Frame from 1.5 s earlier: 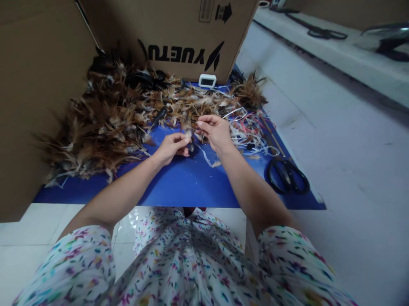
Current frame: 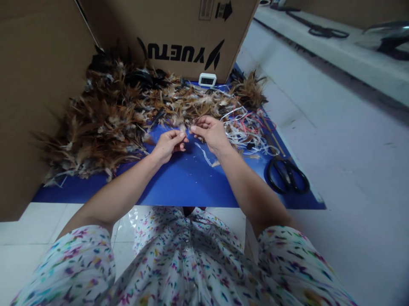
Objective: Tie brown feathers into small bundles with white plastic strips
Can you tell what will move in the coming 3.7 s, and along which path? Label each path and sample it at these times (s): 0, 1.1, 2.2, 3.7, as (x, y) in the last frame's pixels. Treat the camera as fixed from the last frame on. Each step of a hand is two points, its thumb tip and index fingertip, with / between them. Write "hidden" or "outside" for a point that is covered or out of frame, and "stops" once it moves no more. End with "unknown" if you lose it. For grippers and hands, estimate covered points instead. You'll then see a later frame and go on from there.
small brown feather bundle with white strip: (186, 130) (185, 130) (188, 137) (197, 120)
right hand: (187, 127)/(195, 125) (183, 135)/(190, 131) (183, 133)/(196, 139) (177, 142)/(177, 142)

